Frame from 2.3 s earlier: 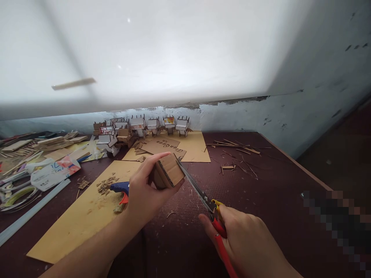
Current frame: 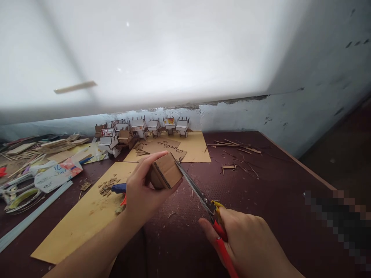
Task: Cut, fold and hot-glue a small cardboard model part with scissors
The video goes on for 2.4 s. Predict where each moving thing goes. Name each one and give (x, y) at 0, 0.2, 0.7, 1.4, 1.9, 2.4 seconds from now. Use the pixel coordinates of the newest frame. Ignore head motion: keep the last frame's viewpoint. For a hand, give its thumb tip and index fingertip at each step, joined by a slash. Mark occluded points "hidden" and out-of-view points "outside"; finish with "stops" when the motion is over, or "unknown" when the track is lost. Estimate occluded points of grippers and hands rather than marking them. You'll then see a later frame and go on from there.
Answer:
small brown cardboard model part: (165, 171) (165, 172) (165, 172) (168, 172) (171, 179) (171, 183)
scissors with red and yellow handles: (212, 213) (211, 214) (211, 214) (221, 205) (213, 210) (211, 214)
left hand: (178, 178)/(166, 155) (178, 179)/(166, 154) (178, 179)/(166, 154) (179, 180)/(169, 155) (178, 184)/(172, 158) (179, 187)/(171, 160)
right hand: (202, 216)/(222, 236) (203, 215)/(220, 233) (202, 218)/(220, 230) (206, 204)/(228, 227) (199, 216)/(221, 230) (200, 218)/(219, 236)

